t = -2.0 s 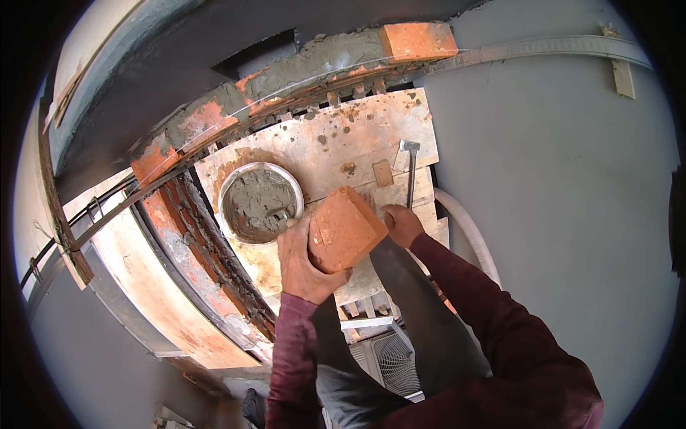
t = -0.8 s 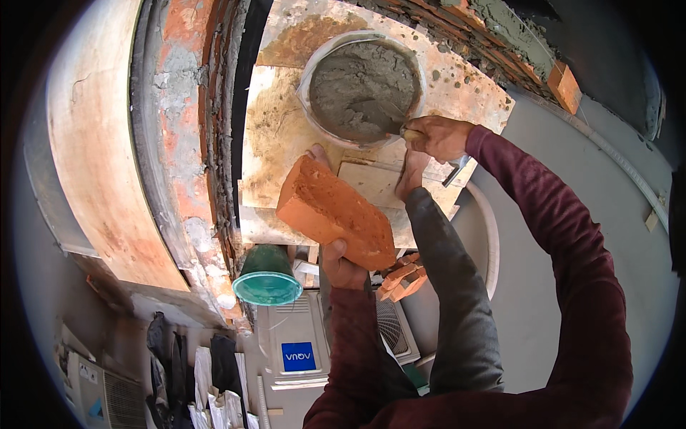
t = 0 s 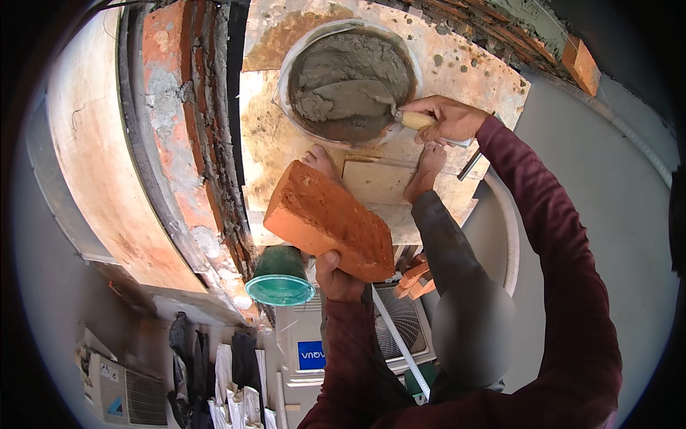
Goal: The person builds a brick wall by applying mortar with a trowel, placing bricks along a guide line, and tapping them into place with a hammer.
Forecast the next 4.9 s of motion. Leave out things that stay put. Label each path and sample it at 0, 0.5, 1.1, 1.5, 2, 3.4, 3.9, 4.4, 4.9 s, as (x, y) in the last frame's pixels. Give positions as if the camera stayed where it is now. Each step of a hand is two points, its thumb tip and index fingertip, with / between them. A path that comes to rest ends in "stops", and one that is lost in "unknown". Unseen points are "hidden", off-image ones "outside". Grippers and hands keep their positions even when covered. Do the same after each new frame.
orange clay brick: (329, 222) (346, 216) (334, 220) (344, 215) (330, 220) (357, 180) (323, 100) (343, 103) (583, 41)
wooden-handled trowel: (375, 104) (387, 83) (376, 100) (388, 95) (349, 111) (527, 69) (481, 28) (522, 62) (531, 79)
left hand: (330, 255)/(331, 211) (348, 250)/(345, 209) (332, 252)/(332, 210) (341, 244)/(342, 205) (325, 250)/(326, 210) (343, 227)/(343, 172) (290, 138)/(289, 86) (303, 138)/(309, 75) (582, 123)/outside
right hand: (419, 134)/(398, 108) (402, 118)/(403, 119) (405, 154)/(389, 125) (397, 145)/(398, 118) (374, 157)/(361, 140) (501, 79)/(489, 81) (446, 44)/(445, 48) (506, 83)/(509, 80) (506, 95)/(509, 90)

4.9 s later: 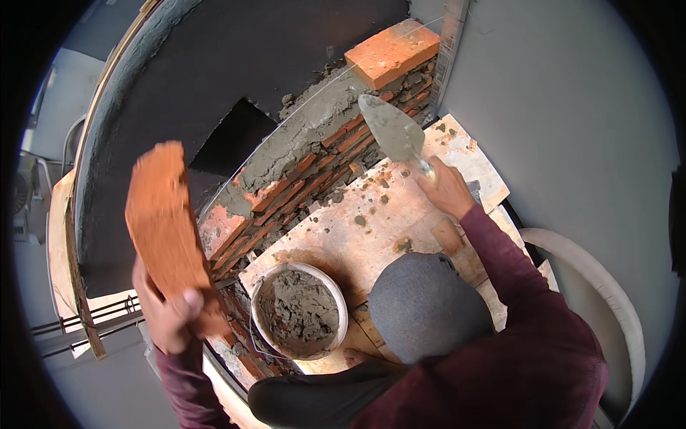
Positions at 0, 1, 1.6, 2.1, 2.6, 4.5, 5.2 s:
orange clay brick: (171, 236) (293, 86) (300, 93) (310, 105) (318, 101) stops
wooden-handled trowel: (399, 137) (413, 231) (401, 238) stops
left hand: (192, 292)/(171, 229) (305, 113)/(278, 59) (316, 121)/(292, 63) (305, 132)/(295, 80) (313, 124)/(302, 78) (310, 141)/(299, 109) (318, 129)/(300, 99)
right hand: (417, 175)/(424, 160) (443, 264)/(446, 247) (317, 114)/(308, 99) (323, 125)/(313, 116) (337, 127)/(330, 108) (481, 228)/(493, 221) (474, 215)/(476, 210)

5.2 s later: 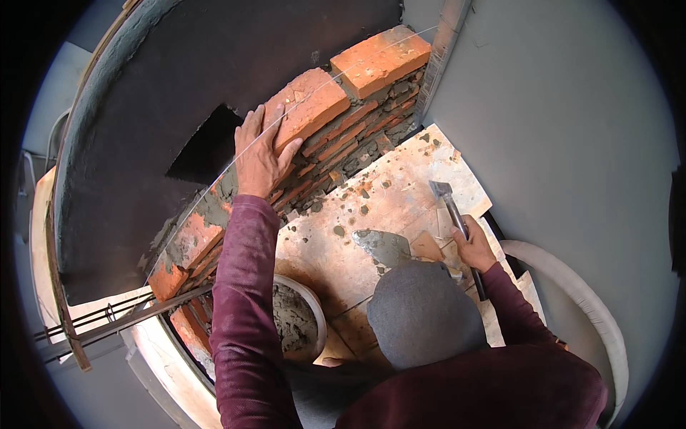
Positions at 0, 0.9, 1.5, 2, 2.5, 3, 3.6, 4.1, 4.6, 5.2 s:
orange clay brick: (300, 110) (301, 109) (297, 113) (292, 117) (293, 114) (293, 114) (292, 115) (289, 119) (289, 123) (291, 116)
metal hammer with dark handle: (457, 222) (280, 91) (282, 72) outside outside (302, 27) (304, 40) (236, 83) (243, 101) (323, 36)
left hand: (298, 140)/(280, 109) (297, 133)/(279, 107) (295, 138)/(274, 111) (285, 153)/(270, 130) (286, 148)/(271, 128) (284, 152)/(269, 132) (286, 152)/(269, 130) (285, 154)/(264, 130) (281, 155)/(263, 133) (282, 152)/(269, 131)
right hand: (455, 229)/(457, 224) (247, 7)/(263, 3) (260, 9)/(271, 8) outside outside outside outside (200, 18)/(191, 24) (214, 42)/(207, 49) outside

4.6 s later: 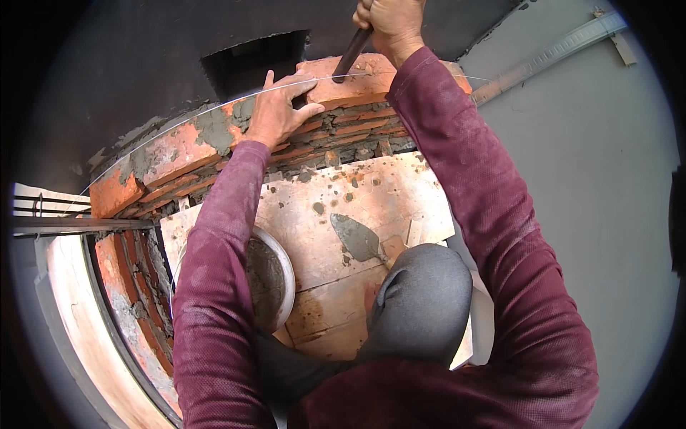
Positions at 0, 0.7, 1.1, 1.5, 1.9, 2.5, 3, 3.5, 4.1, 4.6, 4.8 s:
orange clay brick: (346, 82) (353, 79) (351, 78) (355, 79) (350, 78) (357, 60) (359, 61) (358, 67) (356, 72) (353, 74) (354, 64)
metal hammer with dark handle: (362, 35) (431, 37) (417, 45) (429, 41) (388, 19) (513, 14) outside (476, 8) outside outside outside
left hand: (321, 105)/(315, 77) (323, 103)/(322, 78) (322, 102)/(322, 77) (324, 105)/(325, 82) (323, 105)/(325, 82) (329, 106)/(290, 85) (332, 110)/(295, 91) (327, 121)/(292, 103) (333, 121)/(307, 121) (334, 122)/(306, 115) (330, 120)/(298, 107)
right hand: outside outside outside outside outside (492, 5)/(468, 19) (451, 19)/(445, 27) (447, 40)/(439, 43) (394, 17)/(379, 10) (382, 18)/(365, 16) (506, 6)/(479, 4)

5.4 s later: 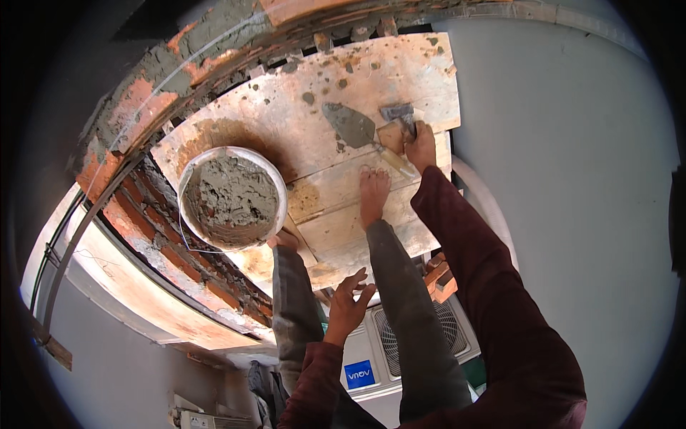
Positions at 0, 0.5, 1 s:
right hand: (407, 136)/(414, 128) (386, 172)/(395, 158) (347, 173)/(370, 164)

